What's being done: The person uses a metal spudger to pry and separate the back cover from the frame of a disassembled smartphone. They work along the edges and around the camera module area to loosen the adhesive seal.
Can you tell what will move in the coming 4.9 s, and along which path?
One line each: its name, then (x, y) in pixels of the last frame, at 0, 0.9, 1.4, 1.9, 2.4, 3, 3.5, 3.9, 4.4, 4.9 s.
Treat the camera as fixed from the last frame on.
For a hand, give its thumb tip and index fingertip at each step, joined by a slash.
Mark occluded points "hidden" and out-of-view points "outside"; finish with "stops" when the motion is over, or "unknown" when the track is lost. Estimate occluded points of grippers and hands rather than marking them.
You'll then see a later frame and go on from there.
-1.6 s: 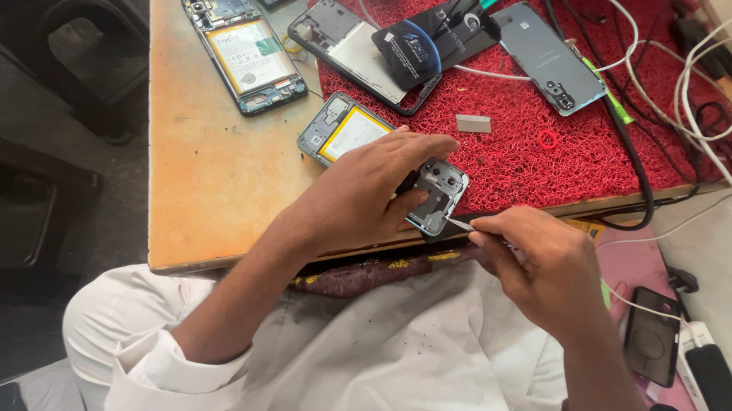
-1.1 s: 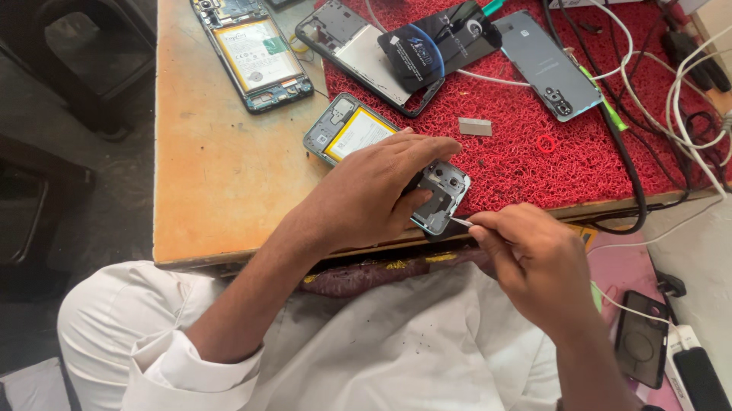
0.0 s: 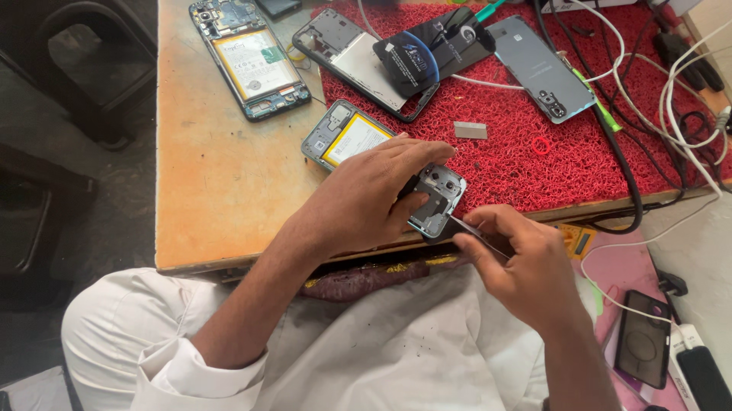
metal tweezers (prying tool): (483, 237) (486, 231) (488, 231) (489, 226) (491, 224) (488, 226) (487, 225) (488, 226) (476, 239) (491, 225)
right hand: (461, 238)/(470, 221) (465, 227)/(470, 219) (464, 225)/(469, 217) (469, 220)/(475, 214) (472, 216)/(476, 210) (469, 217)/(473, 211) (466, 217)/(469, 209) (467, 224)/(472, 203) (462, 227)/(462, 222) (471, 218)/(476, 208)

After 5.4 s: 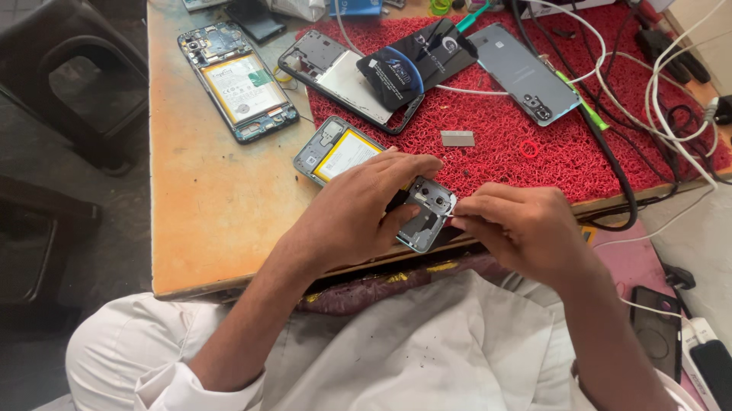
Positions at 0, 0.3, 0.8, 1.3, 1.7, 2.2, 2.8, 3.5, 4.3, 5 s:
metal tweezers (prying tool): (482, 221) (479, 231) (493, 243) (501, 269) (502, 275) (503, 280) (479, 300) (484, 274) (465, 232) (462, 223)
left hand: (418, 212)/(434, 166) (418, 209)/(432, 163) (415, 209)/(433, 165) (412, 206)/(435, 163) (413, 206)/(436, 163) (413, 206)/(436, 163) (416, 210)/(434, 166) (431, 249)/(443, 153) (440, 219)/(412, 143) (433, 223)/(420, 151)
right hand: (455, 225)/(457, 208) (444, 226)/(449, 218) (496, 247)/(493, 233) (507, 269)/(500, 265) (512, 275)/(499, 271) (510, 251)/(488, 259) (491, 283)/(472, 281) (472, 268)/(474, 249) (453, 230)/(455, 209) (451, 218)/(449, 200)

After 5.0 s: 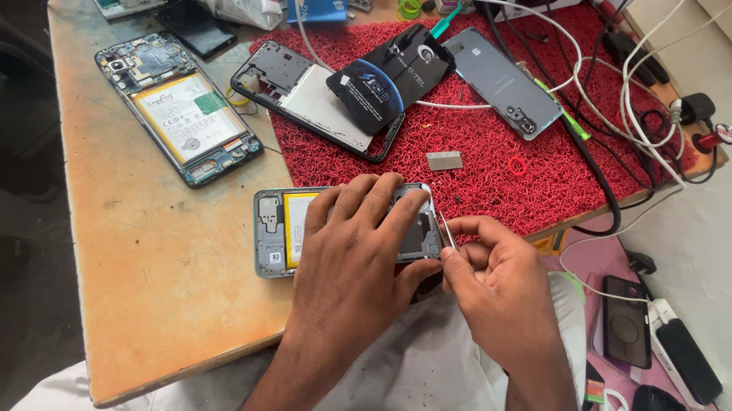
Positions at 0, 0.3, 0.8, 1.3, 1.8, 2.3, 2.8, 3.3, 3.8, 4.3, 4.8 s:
metal tweezers (prying tool): (459, 259) (453, 257) (462, 258) (461, 255) (457, 253) (454, 256) (462, 255) (476, 255) (485, 222) (487, 217) (489, 215)
right hand: (446, 254)/(442, 232) (441, 252)/(438, 234) (451, 252)/(446, 232) (446, 252)/(443, 231) (440, 249)/(433, 231) (437, 243)/(431, 229) (448, 245)/(441, 223) (459, 263)/(450, 223) (482, 228)/(473, 199) (476, 221)/(468, 206) (465, 227)/(466, 205)

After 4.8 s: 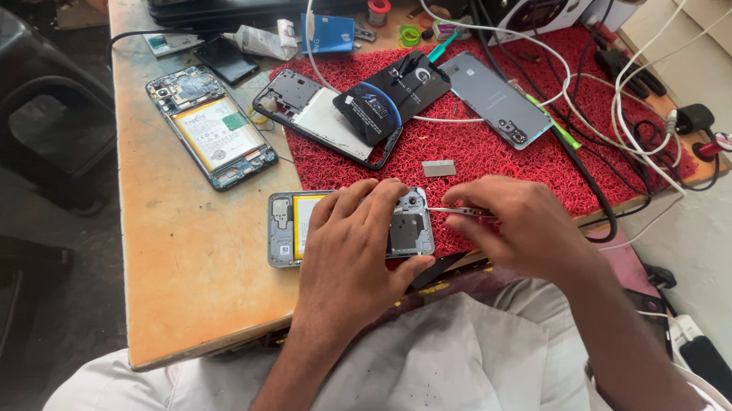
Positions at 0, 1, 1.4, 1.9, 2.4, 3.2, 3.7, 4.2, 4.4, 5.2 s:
metal tweezers (prying tool): (470, 211) (472, 204) (470, 203) (475, 201) (476, 200) (472, 219) (483, 256) (484, 274) stops
right hand: (449, 222)/(450, 203) (441, 214)/(444, 201) (442, 221)/(442, 203) (439, 212)/(438, 200) (441, 210)/(442, 198) (443, 216)/(443, 209) (488, 260)/(481, 248) (488, 277)/(485, 269) (488, 275)/(484, 267) (483, 256)/(467, 251)

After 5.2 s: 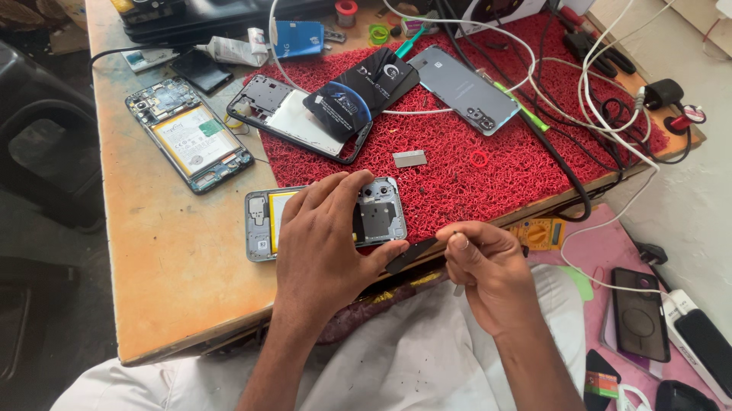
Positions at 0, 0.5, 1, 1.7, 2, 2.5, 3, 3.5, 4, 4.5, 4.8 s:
metal tweezers (prying tool): (457, 263) (459, 264) (416, 396) (439, 229) (434, 227) (432, 225) (426, 223) (429, 220) (440, 199) stops
left hand: (402, 249)/(365, 172) (403, 249)/(364, 174) (403, 250)/(364, 176) (403, 249)/(359, 168) (402, 248)/(356, 166) (399, 255)/(354, 163) (396, 253)/(352, 154) (397, 256)/(354, 157) stops
right hand: (457, 240)/(442, 237) (459, 254)/(451, 244) (423, 350)/(419, 349) (419, 222)/(417, 213) (413, 218)/(412, 211) (407, 216)/(404, 215) (403, 215)/(397, 215) (411, 213)/(399, 216) (435, 209)/(433, 193) (429, 202)/(423, 187) (438, 202)/(432, 186)

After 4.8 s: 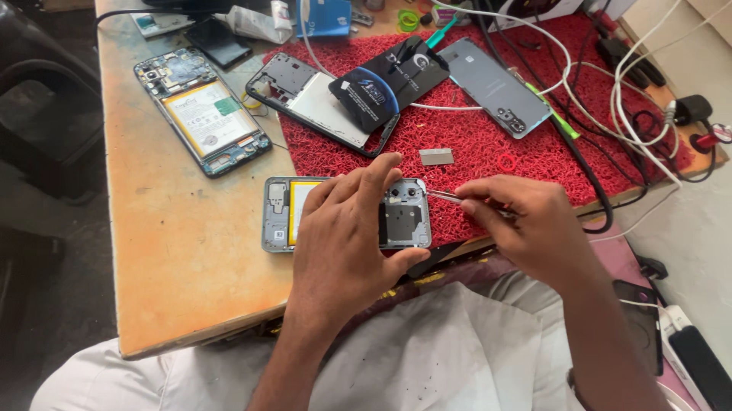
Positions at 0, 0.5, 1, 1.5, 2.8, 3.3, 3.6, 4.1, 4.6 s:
metal tweezers (prying tool): (471, 202) (470, 201) (470, 198) (470, 197) (472, 186) (471, 187) (469, 182) stops
right hand: (466, 206)/(461, 188) (458, 209)/(447, 193) (451, 202)/(450, 190) (446, 205)/(448, 190) (444, 194)/(443, 182) (440, 192)/(441, 182) (438, 195)/(439, 183) (436, 193)/(434, 180) (433, 194)/(431, 181)

